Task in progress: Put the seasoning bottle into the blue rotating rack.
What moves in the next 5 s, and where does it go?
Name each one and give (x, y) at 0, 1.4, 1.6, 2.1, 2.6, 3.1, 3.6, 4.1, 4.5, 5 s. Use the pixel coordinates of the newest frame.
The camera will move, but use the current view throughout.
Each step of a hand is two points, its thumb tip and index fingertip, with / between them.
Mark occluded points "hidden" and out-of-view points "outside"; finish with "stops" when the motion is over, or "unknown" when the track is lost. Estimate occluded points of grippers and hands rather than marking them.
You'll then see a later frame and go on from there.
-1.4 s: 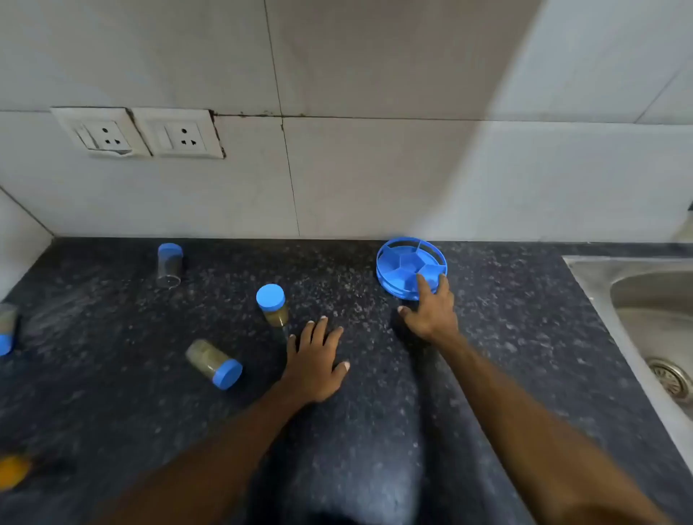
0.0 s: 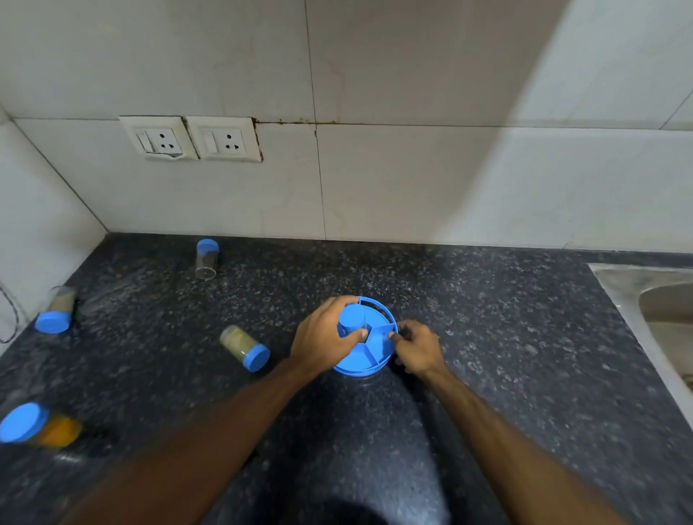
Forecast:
blue round rotating rack: (365, 338) (328, 341) (328, 341) (282, 337) (257, 365) (247, 382) (218, 386) (151, 391) (164, 386) (156, 384)
blue-capped brown seasoning bottle: (353, 322) (130, 318) stops
blue-capped beige seasoning bottle: (245, 347) (292, 340) (301, 346) (33, 306) stops
blue-capped olive-brown seasoning bottle: hidden (227, 462) (227, 462) (206, 470) (169, 384) (199, 372) (89, 339) stops
blue-capped orange seasoning bottle: (41, 427) (41, 427) (41, 427) (41, 427) (41, 427) (41, 427) (41, 427) (57, 396) (90, 387) (74, 367)
left hand: (365, 331)/(356, 299) (288, 320)/(288, 330) (291, 324)/(288, 336) (244, 449)/(234, 417) (184, 391)/(172, 369) (185, 394)/(178, 345) (146, 395)/(150, 358) (61, 393)/(34, 376) (107, 395)/(95, 358) (107, 418)/(93, 365)
right hand: (390, 337)/(389, 337) (363, 342)/(358, 339) (365, 345)/(362, 330) (309, 338)/(318, 339) (278, 382)/(288, 367) (269, 397)/(283, 383) (250, 392)/(250, 398) (174, 389)/(189, 400) (184, 395)/(208, 375) (192, 385)/(202, 383)

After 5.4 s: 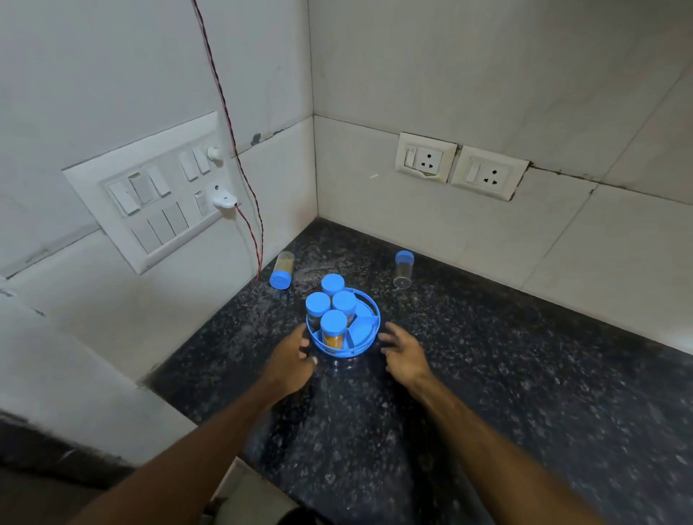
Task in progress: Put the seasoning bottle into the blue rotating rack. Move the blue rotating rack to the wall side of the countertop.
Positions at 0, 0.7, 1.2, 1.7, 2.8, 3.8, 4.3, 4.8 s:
blue round rotating rack: (344, 324) (345, 324) (345, 324) (345, 324) (340, 297) (341, 298) (377, 340) (612, 466)
blue-capped dark seasoning bottle: (403, 268) (397, 312) (373, 284) (363, 301) stops
blue-capped pale seasoning bottle: (283, 271) (283, 271) (283, 271) (283, 271) (290, 271) (330, 296) (378, 347) (378, 347)
left hand: (314, 359)/(310, 324) (304, 355)/(307, 322) (318, 370)/(306, 324) (318, 370)/(309, 323) (295, 286)/(289, 277) (319, 307)/(319, 273) (332, 325)/(334, 334) (536, 448)/(567, 452)
right hand: (391, 356)/(386, 329) (389, 305)/(406, 293) (366, 292)/(378, 271) (371, 315)/(385, 298) (358, 321)/(354, 328) (357, 323)/(360, 315) (418, 365)/(412, 355) (672, 508)/(660, 494)

